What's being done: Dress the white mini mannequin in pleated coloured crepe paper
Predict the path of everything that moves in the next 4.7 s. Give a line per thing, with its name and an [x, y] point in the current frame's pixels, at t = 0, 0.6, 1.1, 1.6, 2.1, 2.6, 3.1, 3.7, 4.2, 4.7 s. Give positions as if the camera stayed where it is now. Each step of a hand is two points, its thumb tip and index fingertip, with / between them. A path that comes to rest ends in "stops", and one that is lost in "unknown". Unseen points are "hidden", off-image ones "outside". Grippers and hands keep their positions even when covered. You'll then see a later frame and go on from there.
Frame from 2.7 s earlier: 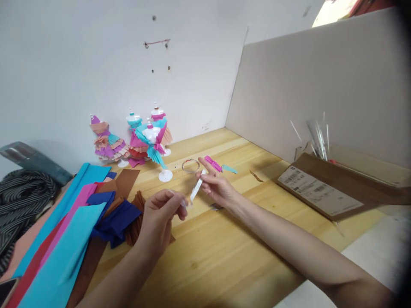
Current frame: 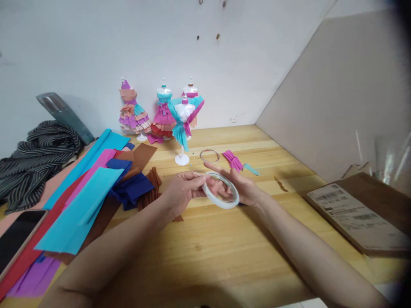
white tape roll: [220, 190] [205, 180] [201, 179] [200, 184] [157, 164] [165, 183] [169, 182] [173, 187] [170, 186] [192, 187]
blue thread snips: [247, 201] [247, 201] [247, 201] [247, 201] [247, 201] [234, 200] [233, 209] [199, 188] [213, 191] [231, 190]
left hand: [211, 177]/[211, 181] [202, 169]/[198, 172] [207, 174]/[207, 175] [199, 166]/[198, 170] [146, 132]/[149, 142] [163, 164]/[162, 169] [169, 167]/[168, 169] [180, 173]/[176, 176] [176, 170]/[174, 174] [204, 192]/[197, 196]
right hand: [230, 168]/[206, 169] [206, 192]/[197, 174] [209, 186]/[207, 180] [212, 198]/[211, 206] [220, 174]/[218, 179] [242, 202]/[236, 201] [228, 196]/[233, 201] [201, 188]/[200, 192] [211, 192]/[211, 196] [194, 188]/[188, 189]

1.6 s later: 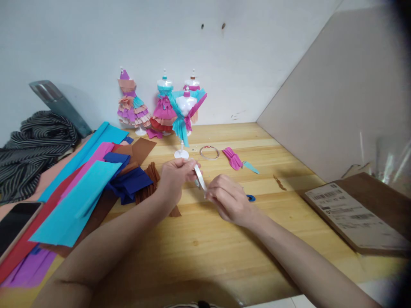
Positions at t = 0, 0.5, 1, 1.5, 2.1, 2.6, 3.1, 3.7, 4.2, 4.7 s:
white tape roll: [200, 180] [157, 157] [165, 177] [169, 176] [172, 181] [170, 180] [193, 182] [204, 187] [207, 184] [207, 187]
blue thread snips: [249, 198] [249, 198] [233, 197] [233, 205] [199, 184] [212, 188] [231, 187] stops
small brown paper scrap: [279, 182] [279, 182] [279, 182] [279, 182] [279, 182] [279, 182] [279, 182] [272, 178] outside hidden
left hand: [199, 161]/[198, 166] [146, 123]/[149, 133] [163, 157]/[161, 162] [169, 160]/[168, 163] [180, 166]/[176, 171] [177, 164]/[174, 169] [205, 187]/[197, 192] [206, 198]/[203, 205] [206, 193]/[204, 199] [203, 199]/[218, 182]
right hand: [212, 194]/[210, 202] [220, 171]/[218, 176] [241, 199]/[235, 198] [228, 193]/[232, 198] [201, 183]/[199, 188] [210, 188]/[210, 192] [193, 184]/[187, 185] [280, 186]/[273, 187] outside [268, 171]/[266, 164]

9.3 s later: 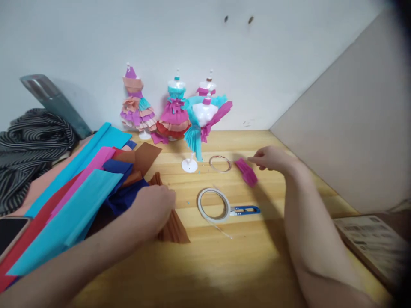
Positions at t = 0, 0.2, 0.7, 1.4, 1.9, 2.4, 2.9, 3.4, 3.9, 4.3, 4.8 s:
small pleated magenta paper: [246, 171] [253, 172] [204, 182] [242, 182] [239, 182] [234, 181] stops
pleated brown crepe paper: [172, 226] [172, 226] [172, 226] [172, 226] [172, 226] [172, 226] [172, 226] [172, 226] [172, 226] [172, 226] [160, 226]
folded turquoise crepe sheet: [69, 219] [69, 219] [69, 219] [69, 219] [75, 218] [77, 221] [40, 233] stops
dark blue crepe paper: [123, 192] [123, 192] [123, 192] [123, 192] [123, 192] [123, 192] [126, 196] [124, 192] [115, 190] [102, 200] [86, 211]
white mini mannequin with turquoise and magenta pleats: [204, 119] [204, 119] [204, 119] [204, 119] [204, 119] [204, 119] [204, 119] [197, 127] stops
left hand: [175, 199]/[172, 208] [185, 200]/[182, 207] [206, 170]/[205, 175] [189, 182]/[185, 195] [101, 204]/[94, 184] [85, 211]/[81, 193] [133, 226]/[146, 204] [128, 204]/[133, 210] [105, 213]/[126, 203] [94, 214]/[104, 215] unknown
right hand: [248, 163]/[256, 168] [244, 168]/[253, 170] [201, 183]/[204, 180] [231, 164]/[232, 163] unknown

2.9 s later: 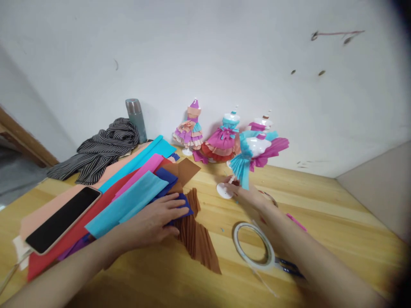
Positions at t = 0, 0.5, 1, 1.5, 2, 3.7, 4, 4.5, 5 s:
pleated brown crepe paper: [198, 237] [198, 237] [198, 237] [198, 237] [197, 239] [221, 217] [220, 217] [225, 217] [233, 227]
dark blue crepe paper: [176, 198] [174, 195] [169, 190] [160, 195] [160, 199] stops
left hand: [173, 229]/[186, 212] [171, 206]/[172, 213] [153, 207]/[168, 204] [146, 204]/[150, 208] unknown
right hand: [224, 186]/[223, 183] [224, 189]/[222, 191] [223, 194]/[222, 190] [202, 243]/[199, 226] [215, 252]/[214, 251] [219, 212]/[222, 213] [212, 208]/[213, 205] [215, 207]/[218, 205] [236, 221]/[227, 217]

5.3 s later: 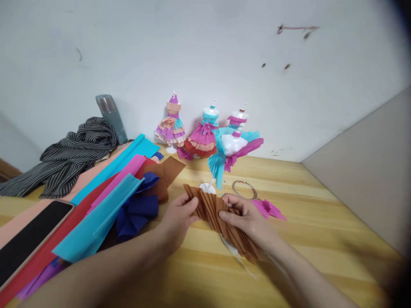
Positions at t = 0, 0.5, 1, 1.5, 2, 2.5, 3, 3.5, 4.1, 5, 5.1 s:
pleated brown crepe paper: [217, 215] [227, 176] [226, 175] [223, 175] [224, 174] [224, 174] [226, 177] [228, 178] [234, 180] [237, 176] [238, 175]
left hand: [204, 196]/[204, 193] [213, 163]/[216, 167] [210, 161]/[211, 166] [211, 159]/[214, 164] [210, 157]/[214, 163] [211, 158]/[214, 165] [213, 160]/[219, 164] [214, 160]/[218, 149] [213, 176]/[217, 155] [214, 152]/[213, 139] [213, 153]/[213, 140]
right hand: [217, 213]/[224, 213] [232, 180]/[236, 183] [230, 178]/[235, 178] [228, 177]/[227, 165] [230, 174]/[227, 161] [230, 175]/[227, 162] [231, 179]/[228, 166] [233, 179]/[231, 167] [237, 182]/[235, 168] [244, 180]/[241, 168] [245, 181]/[241, 171]

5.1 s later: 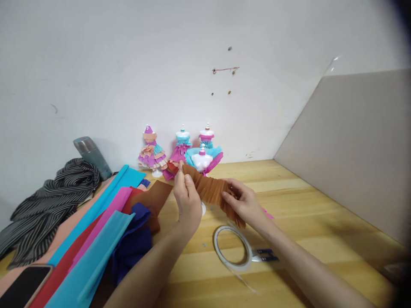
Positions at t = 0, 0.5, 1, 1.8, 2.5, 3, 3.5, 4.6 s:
white tape roll: [232, 247] [232, 247] [232, 247] [232, 247] [232, 247] [232, 247] [232, 247] [225, 260]
pleated brown crepe paper: [213, 190] [209, 230] [201, 268] [200, 279] [196, 288] [196, 288] [200, 288] [194, 277]
folded turquoise crepe sheet: [92, 260] [92, 260] [92, 260] [92, 260] [86, 290] [108, 261] [87, 274] [87, 274]
left hand: [187, 175]/[186, 163] [168, 207]/[173, 203] [187, 251]/[193, 241] [183, 242]/[187, 245] [126, 220]/[121, 221] [118, 226]/[114, 212] [183, 247]/[171, 238] [166, 233]/[168, 220]
right hand: [223, 193]/[218, 184] [217, 228]/[226, 231] [195, 259]/[199, 261] [195, 260]/[186, 246] [202, 251]/[213, 268] [200, 255]/[220, 275] unknown

